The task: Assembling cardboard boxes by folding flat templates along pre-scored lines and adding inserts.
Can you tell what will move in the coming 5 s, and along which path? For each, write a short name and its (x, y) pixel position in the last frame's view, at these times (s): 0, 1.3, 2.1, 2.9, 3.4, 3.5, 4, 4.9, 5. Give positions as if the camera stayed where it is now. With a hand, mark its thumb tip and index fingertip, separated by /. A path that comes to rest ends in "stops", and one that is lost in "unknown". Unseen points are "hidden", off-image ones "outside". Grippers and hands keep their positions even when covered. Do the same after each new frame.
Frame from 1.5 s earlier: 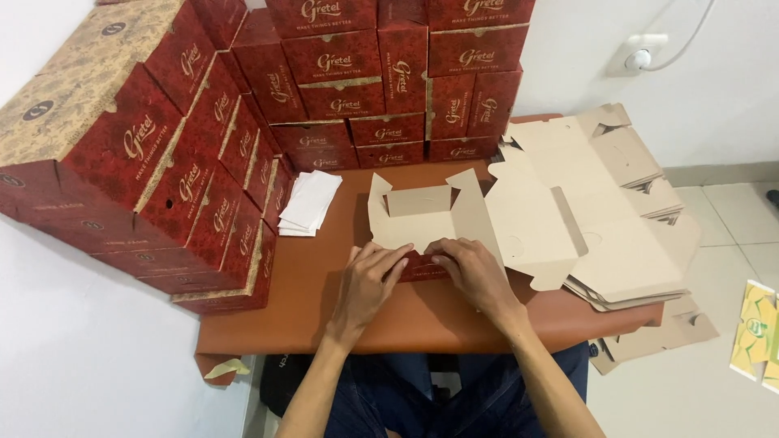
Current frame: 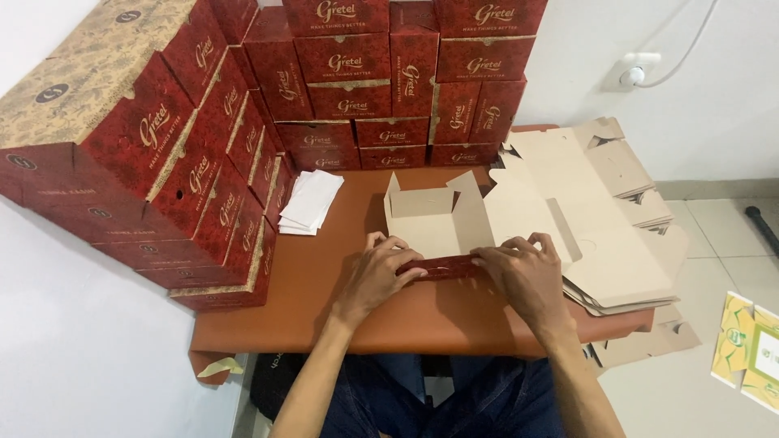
red cardboard box with tan patterned lid: (441, 231) (435, 227) (424, 232) (429, 265) (421, 234) (417, 224) stops
left hand: (421, 273)/(418, 264) (419, 273)/(419, 265) (441, 300)/(434, 268) (425, 326)/(424, 292) (412, 263)/(417, 261) (414, 254)/(417, 249) (412, 267)/(425, 236) (393, 275)/(421, 265) (404, 282)/(414, 278)
right hand: (477, 256)/(478, 255) (446, 265)/(453, 260) (442, 280)/(453, 271) (462, 227)/(450, 228) (497, 253)/(463, 251) (492, 276)/(479, 270) (460, 250)/(471, 246) (444, 254)/(447, 244) (443, 255)/(447, 245)

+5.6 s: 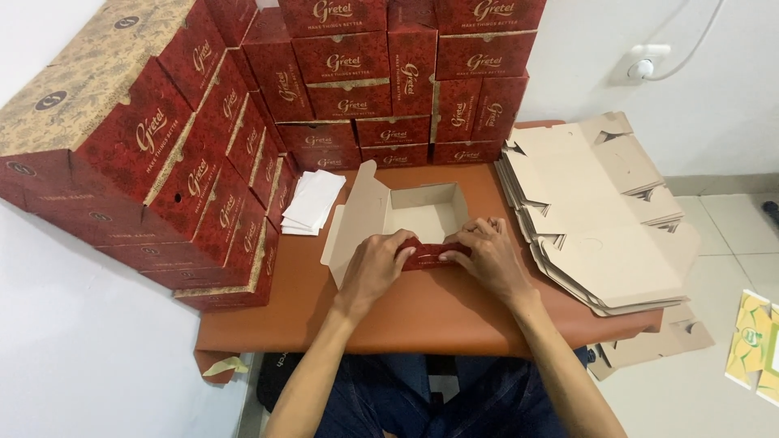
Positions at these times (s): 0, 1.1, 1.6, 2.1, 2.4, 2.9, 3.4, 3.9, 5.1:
red cardboard box with tan patterned lid: (416, 224) (422, 220) (419, 240) (420, 229) (419, 229) (420, 237) (420, 237) (420, 237) (419, 229)
white paper insert: (314, 200) (314, 200) (314, 200) (320, 186) (316, 190) (307, 160) (431, 219) (422, 244) (422, 244)
left hand: (410, 250)/(414, 242) (427, 258)/(428, 250) (404, 261)/(410, 270) (326, 212)/(318, 195) (320, 220)/(319, 224) (315, 192)/(314, 189) (403, 237)/(421, 228) (388, 221)/(387, 215) (377, 226)/(375, 186)
right hand: (444, 254)/(449, 245) (445, 258)/(449, 248) (469, 221)/(474, 215) (469, 241)/(472, 237) (467, 240)/(471, 238) (460, 220)/(469, 212) (451, 209)/(444, 189) (457, 196)/(459, 179) (475, 215)/(478, 167)

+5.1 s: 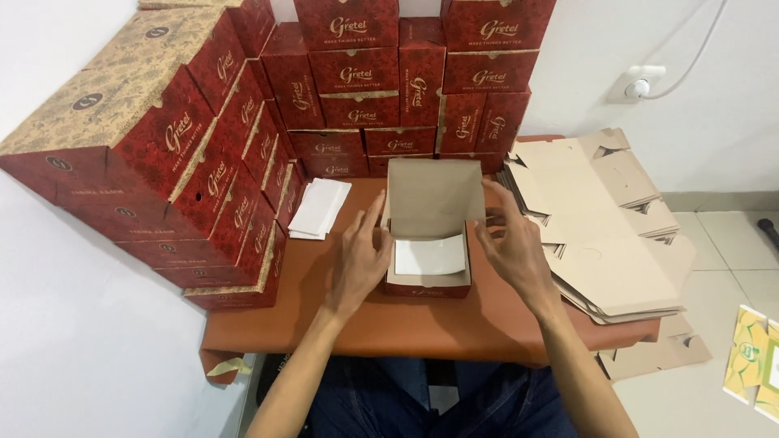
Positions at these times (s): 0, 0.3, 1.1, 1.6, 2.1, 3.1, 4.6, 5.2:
red cardboard box with tan patterned lid: (431, 236) (427, 244) (428, 254) (424, 262) (422, 259) (425, 258) (429, 258) (418, 272)
stack of white paper inserts: (319, 209) (319, 209) (319, 209) (319, 209) (319, 209) (319, 209) (367, 202) (372, 209)
left hand: (385, 235)/(385, 196) (384, 246)/(375, 195) (392, 270)/(392, 229) (397, 272)/(398, 244) (403, 272)/(398, 237) (396, 275)/(399, 242) (385, 207)/(352, 189) (380, 258)/(365, 238)
right hand: (481, 226)/(484, 180) (479, 241)/(488, 191) (476, 275)/(464, 230) (461, 286)/(453, 244) (460, 283)/(449, 256) (465, 279)/(448, 259) (458, 296)/(452, 263) (453, 312)/(447, 275)

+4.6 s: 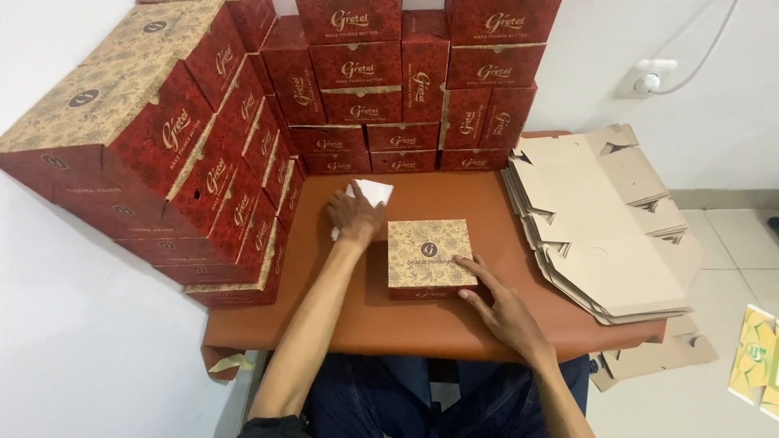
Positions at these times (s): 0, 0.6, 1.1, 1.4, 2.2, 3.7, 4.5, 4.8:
red cardboard box with tan patterned lid: (430, 257) (419, 271) (329, 253) (308, 216) (312, 196) (322, 193) stops
flat cardboard box template: (600, 221) (600, 221) (600, 221) (600, 221) (600, 221) (603, 227) (622, 226) (642, 217)
left hand: (385, 204)/(353, 185) (380, 256)/(365, 235) (333, 304)/(300, 263) (345, 283)/(312, 245) (354, 253)/(323, 215) (378, 293)/(353, 258) (379, 293)/(360, 267) (379, 292)/(360, 266)
right hand: (459, 295)/(453, 261) (453, 310)/(447, 274) (376, 289)/(360, 252) (357, 209)/(340, 193) (359, 197)/(352, 167) (649, 220)/(681, 214) (698, 209)/(722, 202) (737, 200)/(768, 191)

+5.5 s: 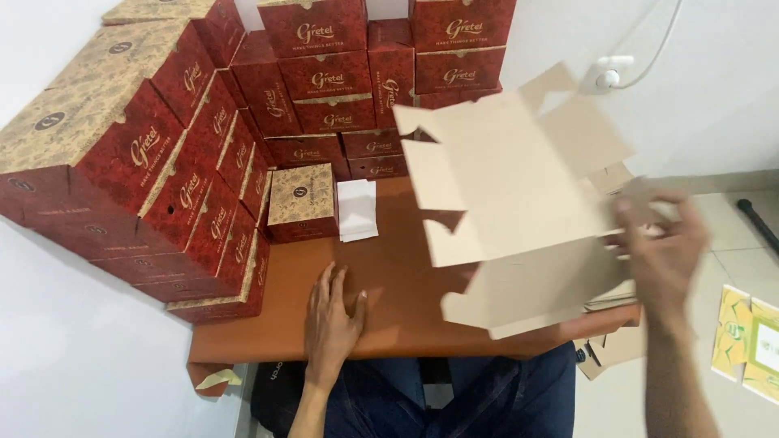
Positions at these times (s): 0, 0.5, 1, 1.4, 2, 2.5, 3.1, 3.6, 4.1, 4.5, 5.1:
flat cardboard box template: (517, 201) (444, 259) (444, 259) (454, 260) (438, 215) (435, 242) stops
left hand: (364, 294)/(343, 269) (364, 295)/(342, 268) (363, 295)/(343, 270) (364, 296)/(344, 271) (385, 218)/(381, 201) (392, 247)/(371, 215) (416, 320)/(393, 275) (418, 322)/(392, 278) (402, 311)/(362, 277) (447, 325)/(425, 288) (418, 308)/(408, 264)
right hand: (621, 208)/(643, 195) (497, 258)/(507, 246) (497, 260)/(505, 254) (522, 280)/(529, 274) (495, 232)/(504, 226) (486, 252)/(493, 212) (496, 295)/(518, 259) (466, 303)/(459, 290) (466, 303)/(460, 286) (465, 303)/(461, 285) (463, 311)/(465, 279)

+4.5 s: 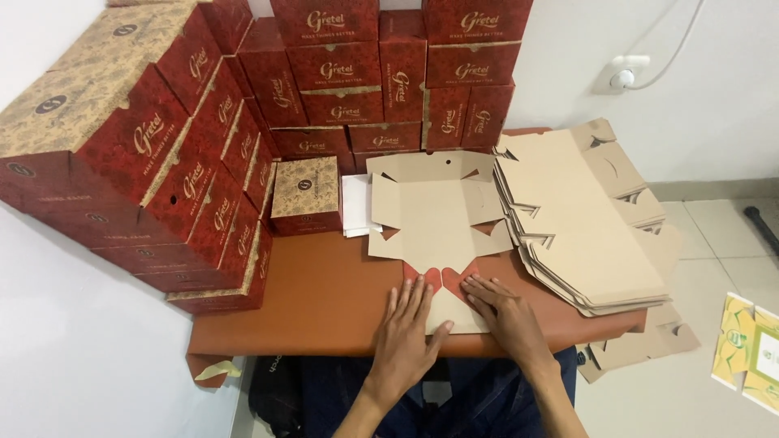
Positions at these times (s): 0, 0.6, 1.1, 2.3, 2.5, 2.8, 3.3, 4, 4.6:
left hand: (451, 323)/(429, 285) (422, 306)/(413, 261) (398, 311)/(386, 285) (425, 318)/(410, 304) (425, 316)/(411, 298) (426, 316)/(410, 295) (424, 311)/(409, 286) (423, 310)/(406, 294) (385, 276)/(365, 248)
right hand: (469, 301)/(466, 284) (467, 310)/(469, 278) (496, 307)/(494, 284) (453, 321)/(470, 299) (454, 320)/(472, 301) (455, 318)/(469, 294) (468, 284)/(488, 258) (441, 271)/(447, 238) (440, 270)/(444, 245)

